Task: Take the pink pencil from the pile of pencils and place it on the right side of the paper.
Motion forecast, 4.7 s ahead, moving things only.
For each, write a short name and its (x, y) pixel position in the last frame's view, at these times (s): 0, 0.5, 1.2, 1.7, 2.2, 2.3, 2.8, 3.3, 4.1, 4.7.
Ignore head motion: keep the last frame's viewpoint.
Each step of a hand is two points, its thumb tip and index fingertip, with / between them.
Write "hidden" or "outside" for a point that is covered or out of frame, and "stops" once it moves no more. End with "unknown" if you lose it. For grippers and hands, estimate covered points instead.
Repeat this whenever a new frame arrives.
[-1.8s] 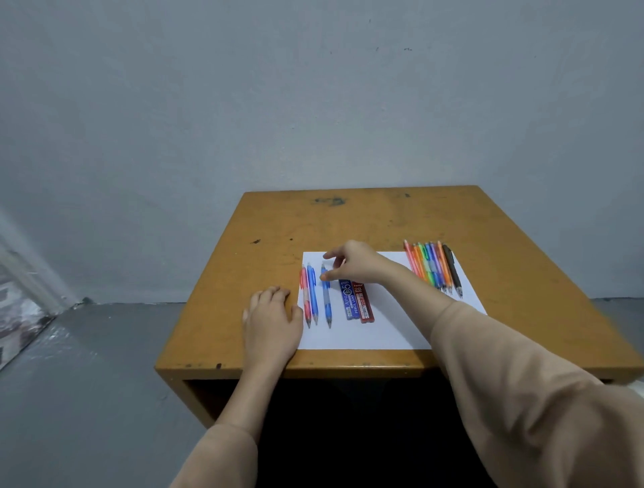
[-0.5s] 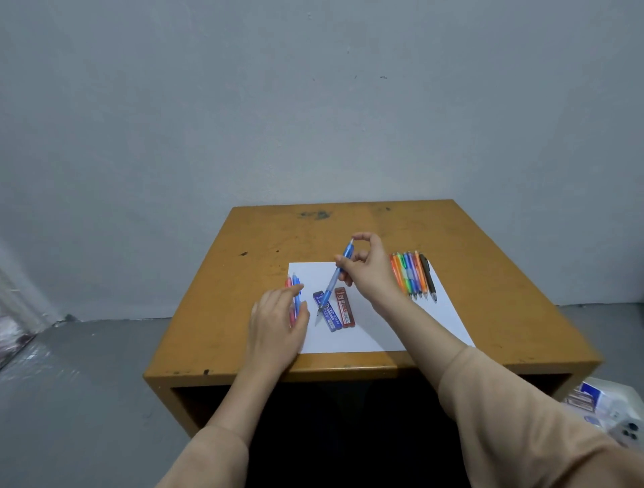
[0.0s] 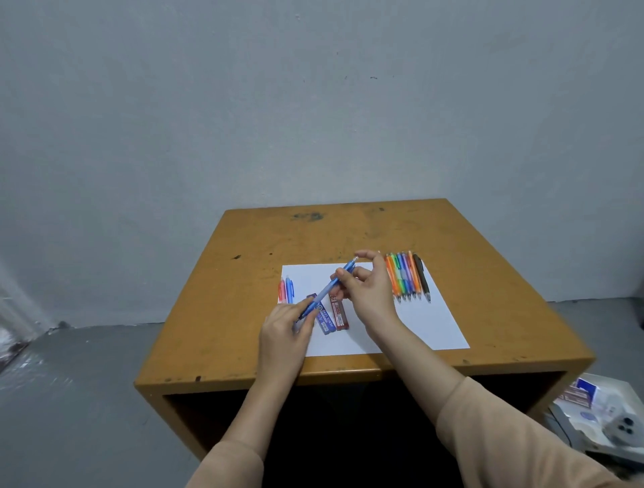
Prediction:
small clear pencil cap: (355, 259) (358, 274) (362, 268) (347, 288) (346, 294) stops
tiny white pencil eraser: hidden hidden (348, 271) (346, 270) (346, 269) (346, 270) (351, 275) (357, 281) (354, 292) (352, 296)
left hand: (315, 315)/(310, 298) (303, 312)/(295, 298) (299, 311)/(296, 299) (295, 310)/(291, 299) (293, 311)/(291, 299) (294, 310)/(290, 299) (297, 311)/(294, 300) (298, 312)/(297, 300) (294, 310)/(290, 298) (295, 311)/(291, 299)
right hand: (340, 268)/(351, 255) (356, 273)/(354, 269) (363, 269)/(358, 266) (349, 288)/(346, 285) (348, 290)/(347, 290) (347, 290)/(347, 288) (359, 276)/(358, 266) (359, 278)/(356, 274) (357, 286)/(357, 284) (357, 286)/(355, 285)

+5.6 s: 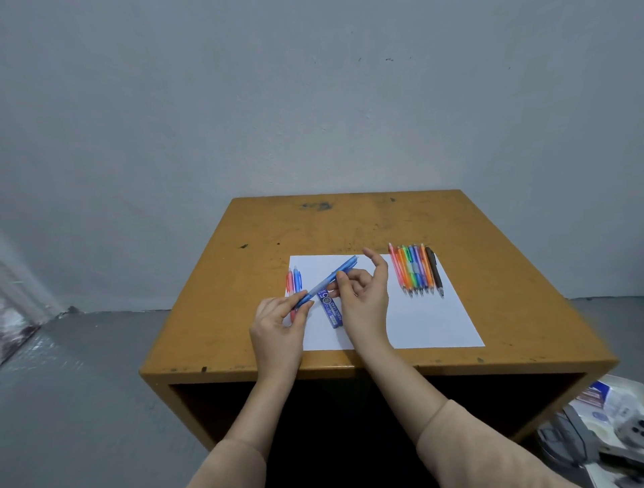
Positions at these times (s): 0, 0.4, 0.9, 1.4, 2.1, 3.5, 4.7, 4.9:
blue mechanical pencil with translucent barrel: (324, 284) (335, 271) (374, 293) (374, 301) (376, 310) stops
red pencil lead case: (347, 302) (347, 302) (347, 302) (347, 302) (347, 302) (346, 302) (336, 290) (341, 291)
left hand: (307, 304)/(303, 292) (313, 302)/(307, 286) (276, 298)/(273, 290) (275, 303)/(261, 289) (277, 305)/(262, 291) (277, 304)/(262, 290) (333, 305)/(321, 285) (342, 311)/(329, 290)
right hand: (341, 271)/(360, 248) (353, 254)/(366, 235) (371, 270)/(368, 255) (369, 279)/(365, 264) (371, 276)/(365, 264) (340, 309)/(335, 278) (349, 280)/(354, 267) (355, 281)/(361, 271)

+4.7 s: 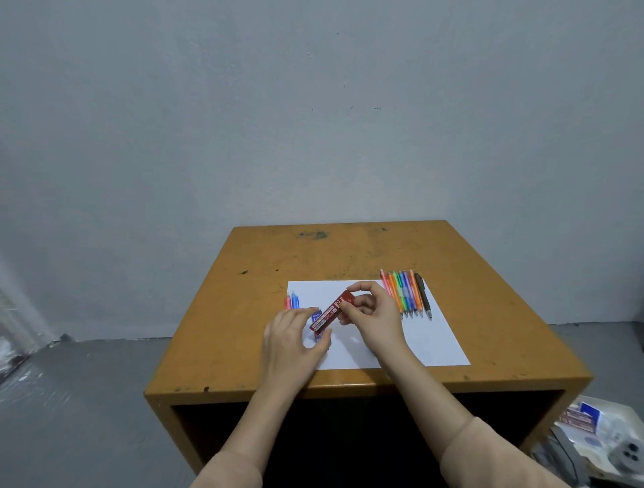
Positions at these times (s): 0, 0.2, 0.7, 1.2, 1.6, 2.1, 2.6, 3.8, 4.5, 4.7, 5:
red pencil lead case: (332, 312) (336, 313) (338, 312) (342, 319) (338, 320) (341, 311) (362, 300) (342, 306) (346, 310) (347, 310) (351, 310)
left hand: (329, 326)/(317, 308) (337, 332)/(325, 312) (329, 327)/(323, 306) (328, 330)/(328, 311) (327, 330)/(325, 311) (334, 330)/(329, 309) (345, 318)/(346, 312) (291, 311)/(329, 315) (331, 318)/(334, 320) (334, 324)/(334, 323) (332, 325)/(332, 323)
right hand: (343, 303)/(348, 291) (349, 303)/(354, 294) (354, 310)/(354, 293) (364, 314)/(357, 302) (365, 309)/(356, 300) (339, 316)/(339, 299) (356, 306)/(345, 281) (361, 312)/(335, 285) (362, 316)/(340, 284) (364, 316)/(341, 286) (368, 319)/(347, 289)

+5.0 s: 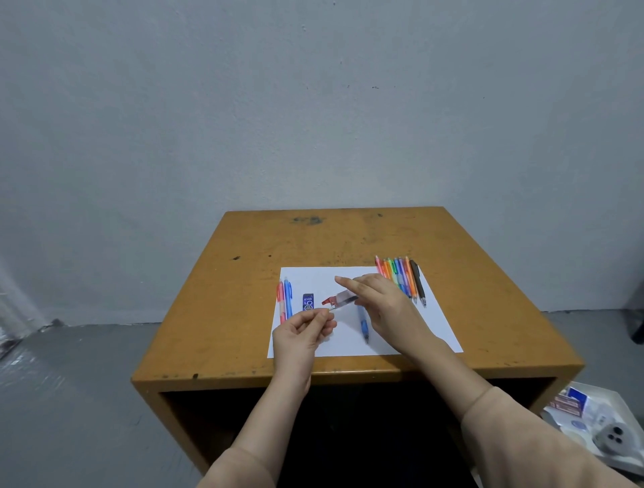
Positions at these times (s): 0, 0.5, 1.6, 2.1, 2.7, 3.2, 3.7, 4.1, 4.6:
red pencil lead case: (344, 297) (357, 294) (367, 296) (378, 292) (375, 288) (367, 289) (357, 293) (325, 312) (315, 319)
thin graphite pencil lead: (337, 306) (342, 307) (343, 306) (292, 297) (283, 299) stops
left hand: (324, 312)/(325, 310) (329, 313)/(327, 309) (328, 310)/(328, 306) (278, 299)/(278, 295) (269, 302)/(268, 298) stops
right hand: (362, 306)/(340, 276) (375, 301)/(357, 270) (379, 304)/(367, 275) (374, 301)/(375, 264) (367, 298)/(370, 258) (359, 296)/(359, 264) (356, 287)/(361, 256) (325, 301)/(329, 274) (314, 303)/(318, 292)

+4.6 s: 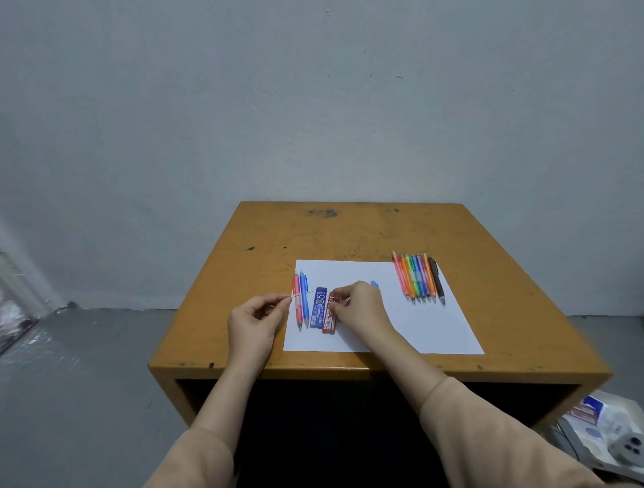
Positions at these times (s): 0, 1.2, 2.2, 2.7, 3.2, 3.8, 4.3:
blue mechanical pencil with translucent barrel: (374, 285) (374, 285) (378, 293) (365, 293) (359, 306) (356, 308) (353, 311)
thin graphite pencil lead: (303, 293) (302, 295) (303, 297) (304, 298) (309, 300) (312, 303) (314, 306)
left hand: (287, 298)/(287, 293) (286, 300)/(287, 294) (289, 300)/(289, 296) (288, 301)/(290, 296) (292, 301)/(294, 295) (297, 305)/(299, 299) (300, 309)/(302, 301)
right hand: (331, 298)/(335, 286) (337, 305)/(336, 280) (379, 298)/(388, 278) (365, 294)/(363, 276) (349, 305)/(334, 288) (346, 308)/(325, 294) (343, 311)/(322, 299)

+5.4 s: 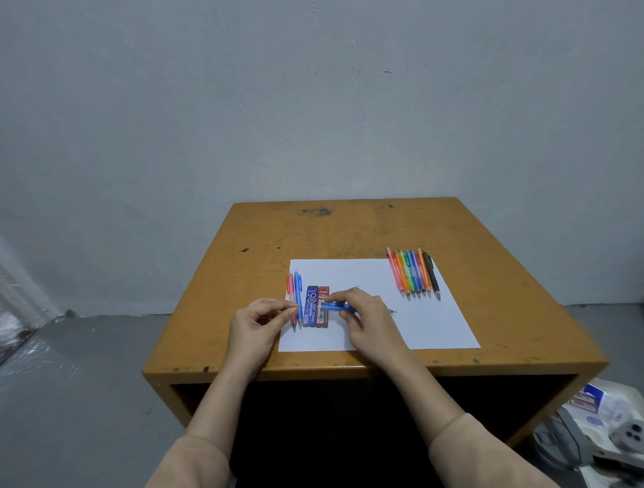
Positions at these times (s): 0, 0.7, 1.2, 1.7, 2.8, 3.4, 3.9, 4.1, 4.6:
blue mechanical pencil with translucent barrel: (351, 308) (350, 309) (348, 309) (352, 303) (360, 289) (334, 289) (324, 296) (320, 293) (318, 293)
left hand: (293, 309)/(294, 301) (293, 309)/(295, 302) (300, 310)/(299, 299) (300, 293)/(299, 284) (312, 307)/(307, 288) (322, 314)/(315, 295) (319, 312)/(315, 294) (315, 310)/(311, 292) (313, 311)/(309, 292)
right hand: (339, 309)/(326, 295) (339, 312)/(326, 297) (336, 311)/(324, 298) (340, 304)/(330, 289) (345, 282)/(339, 254) (340, 279)/(352, 247) (350, 274)/(355, 251) (367, 278)/(364, 259) (358, 287)/(365, 283)

